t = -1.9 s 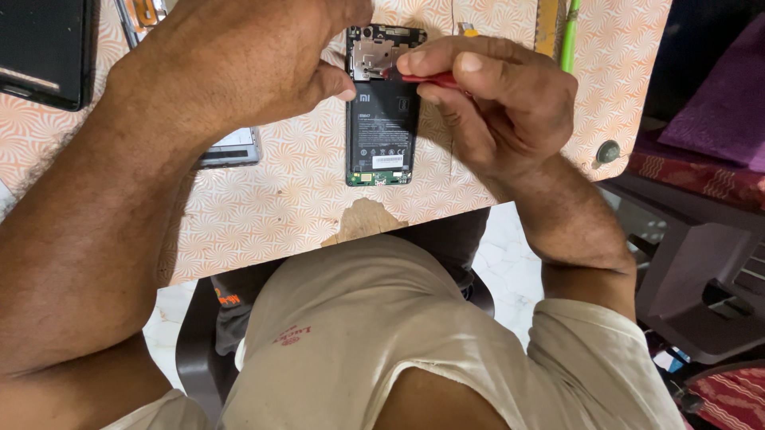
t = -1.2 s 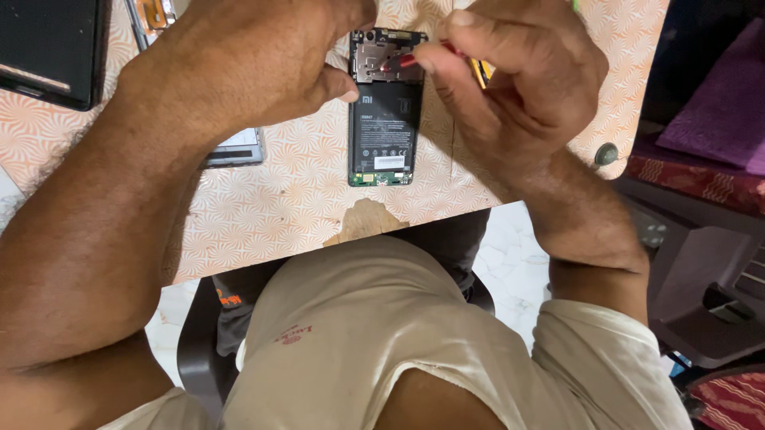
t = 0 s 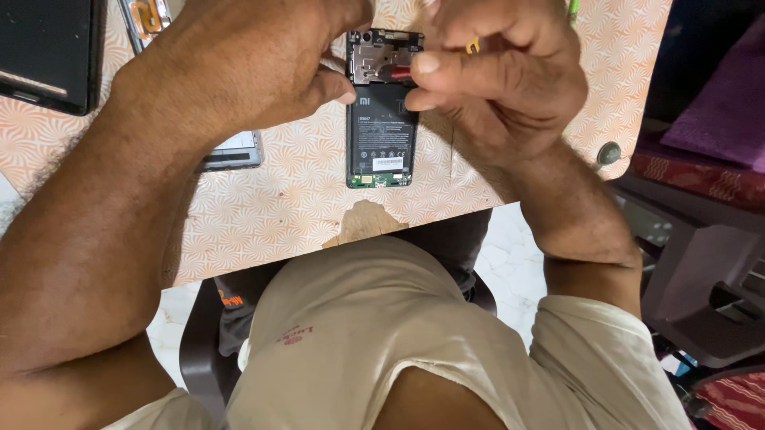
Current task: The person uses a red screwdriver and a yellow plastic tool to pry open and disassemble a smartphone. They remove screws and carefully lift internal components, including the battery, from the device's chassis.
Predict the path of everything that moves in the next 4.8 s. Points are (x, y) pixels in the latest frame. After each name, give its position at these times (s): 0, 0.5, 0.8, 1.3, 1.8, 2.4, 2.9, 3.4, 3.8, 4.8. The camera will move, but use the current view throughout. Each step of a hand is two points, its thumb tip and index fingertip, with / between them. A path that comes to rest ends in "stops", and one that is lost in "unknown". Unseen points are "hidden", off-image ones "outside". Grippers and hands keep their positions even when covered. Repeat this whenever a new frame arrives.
red screwdriver: (402, 73) (417, 58) (416, 60) (418, 65) (416, 63) (404, 71) (402, 72) (396, 75) (403, 70) (395, 70)
right hand: (410, 89)/(420, 60) (423, 69)/(434, 39) (422, 69)/(435, 42) (427, 72)/(431, 56) (420, 66)/(427, 45) (411, 84)/(420, 62) (415, 79)/(423, 53) (411, 81)/(417, 58) (408, 89)/(412, 53) (410, 78)/(419, 45)

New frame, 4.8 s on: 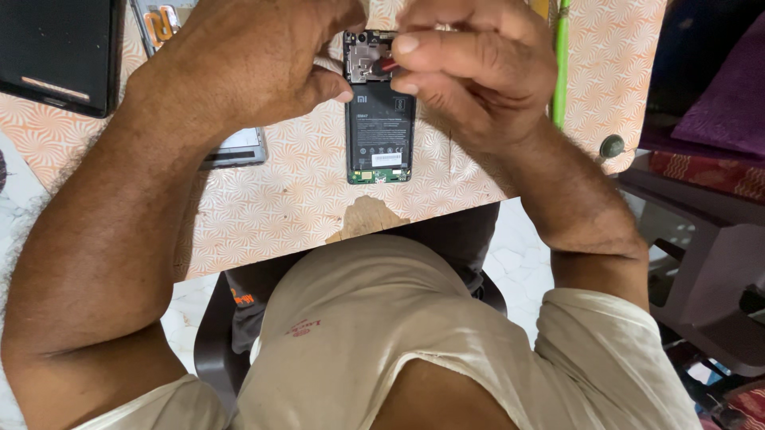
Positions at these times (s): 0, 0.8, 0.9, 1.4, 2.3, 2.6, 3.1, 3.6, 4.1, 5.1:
red screwdriver: (388, 64) (429, 29) (431, 24) (441, 9) (437, 32) (447, 30) (444, 29) (432, 39) (447, 28) (412, 40)
left hand: (350, 94)/(348, 37) (353, 91)/(353, 29) (353, 93)/(356, 21) (364, 67)/(350, 55) (328, 92)/(322, 11) (349, 117)/(354, 35) (352, 122)/(358, 35) (344, 126)/(357, 31) (345, 126)/(351, 26) (349, 118)/(345, 41)
right hand: (404, 73)/(409, 40) (433, 31)/outside (446, 28)/outside (484, 9)/outside (478, 9)/outside (441, 37)/(480, 5) (426, 49)/outside (430, 47)/(478, 3) (464, 25)/outside (422, 49)/(453, 8)

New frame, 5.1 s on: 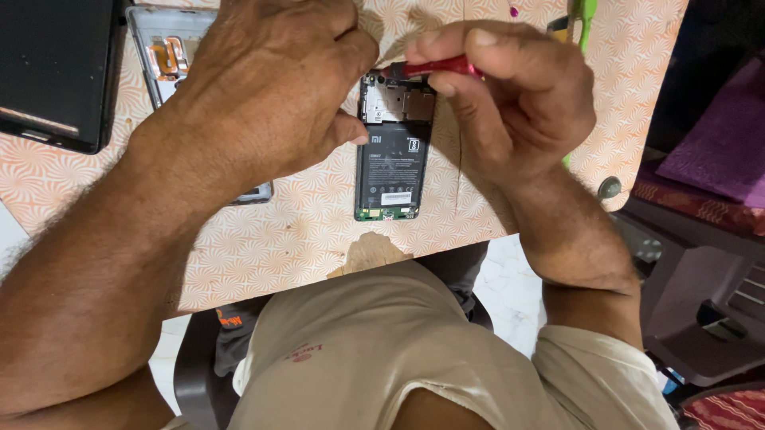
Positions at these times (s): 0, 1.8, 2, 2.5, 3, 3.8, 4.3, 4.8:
opened smartphone: (393, 146) (382, 132) (377, 123) (379, 111) (382, 167) (389, 156) (399, 156) (402, 159)
red screwdriver: (438, 67) hidden (429, 71) (441, 52) (485, 105) (503, 105) (507, 115) (513, 117)
left hand: (359, 138)/(361, 59) (335, 154)/(314, 63) (346, 202)/(331, 135) (348, 181)/(328, 116) (363, 177)/(377, 133) (379, 157)/(427, 106) (381, 156)/(433, 123) (389, 161)/(439, 132)
right hand: (446, 76)/(486, 39) (456, 25)/(462, 25) (392, 106)/(412, 35) (383, 89)/(401, 52) (408, 142)/(434, 93) (453, 102)/(469, 78) (445, 128)/(445, 83) (457, 120)/(457, 87)

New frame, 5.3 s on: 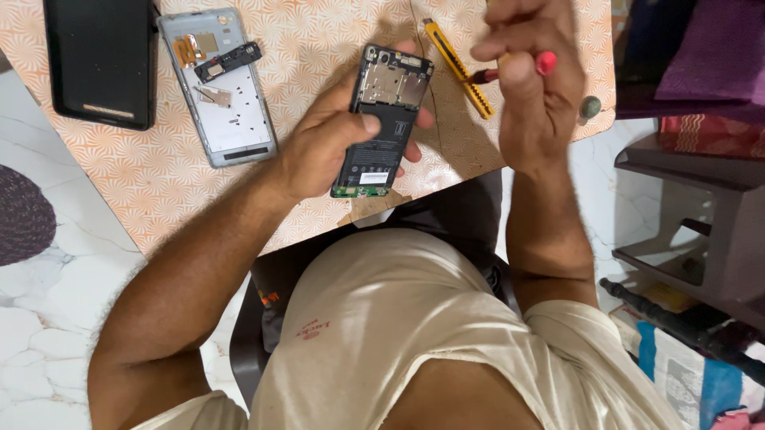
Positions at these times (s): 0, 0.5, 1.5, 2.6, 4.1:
red screwdriver: (502, 72) (431, 119) (432, 106) (428, 108) (409, 117)
left hand: (369, 125)/(404, 57) (377, 131)/(396, 50) (364, 132)/(395, 46) (370, 133)/(389, 47) (372, 135)/(389, 63)
right hand: (502, 74)/(475, 48) (453, 125)/(486, 104) (457, 115)/(478, 102) (455, 118)/(476, 102) (415, 134)/(435, 121)

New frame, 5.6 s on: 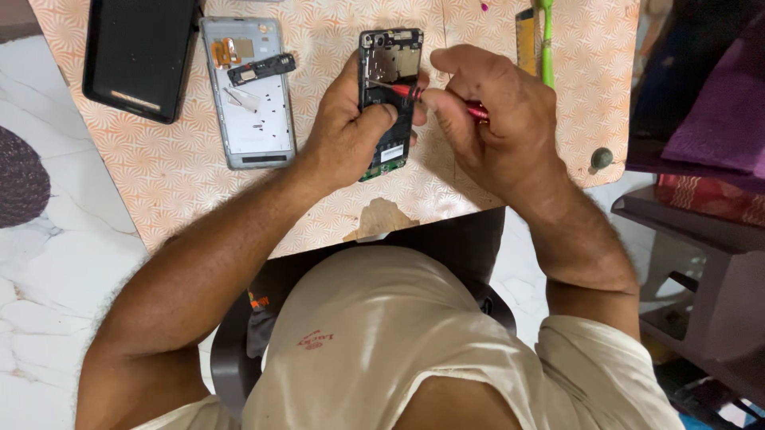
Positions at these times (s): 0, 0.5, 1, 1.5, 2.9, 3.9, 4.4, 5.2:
opened smartphone: (390, 103) (388, 100) (387, 99) (387, 100) (386, 96) (384, 99) (378, 112) (390, 95)
red screwdriver: (421, 94) (437, 102) (433, 100) (439, 100) hidden (419, 144) stops
left hand: (382, 112)/(406, 66) (383, 111)/(404, 61) (382, 110)/(402, 61) (383, 110)/(404, 63) (379, 106)/(404, 62) (385, 112)/(393, 50) (406, 107)/(385, 36) (388, 106)/(386, 25)
right hand: (418, 92)/(437, 58) (416, 99)/(440, 63) (419, 100)/(441, 60) (419, 102)/(438, 71) (398, 129)/(400, 97) (378, 77)/(383, 61) (382, 63)/(366, 42) (385, 66)/(408, 32)

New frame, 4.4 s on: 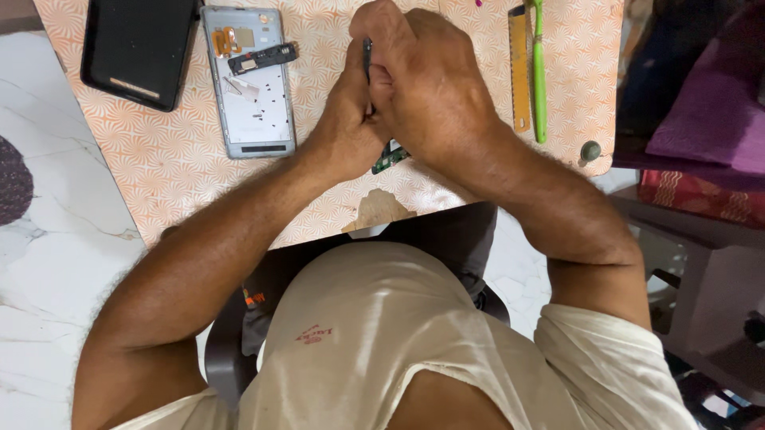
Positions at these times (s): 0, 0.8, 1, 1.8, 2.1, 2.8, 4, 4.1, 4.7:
opened smartphone: (378, 107) (389, 91) (389, 94) (383, 95) (384, 94) (392, 96) (391, 109) (391, 110) (392, 210)
left hand: (406, 103)/(386, 33) (387, 103)/(387, 23) (388, 102)/(388, 24) (407, 93)/(395, 29) (392, 98)/(397, 32) (393, 106)/(407, 50) (420, 76)/(422, 81) (395, 71)/(409, 69) (392, 220)/(413, 180)
right hand: (386, 56)/(372, 32) (387, 60)/(411, 26) (380, 60)/(402, 31) (379, 61)/(381, 16) (377, 53)/(392, 27) (400, 81)/(410, 63) (449, 47)/(423, 49) (458, 42)/(415, 30) (524, 10)/(427, 9)

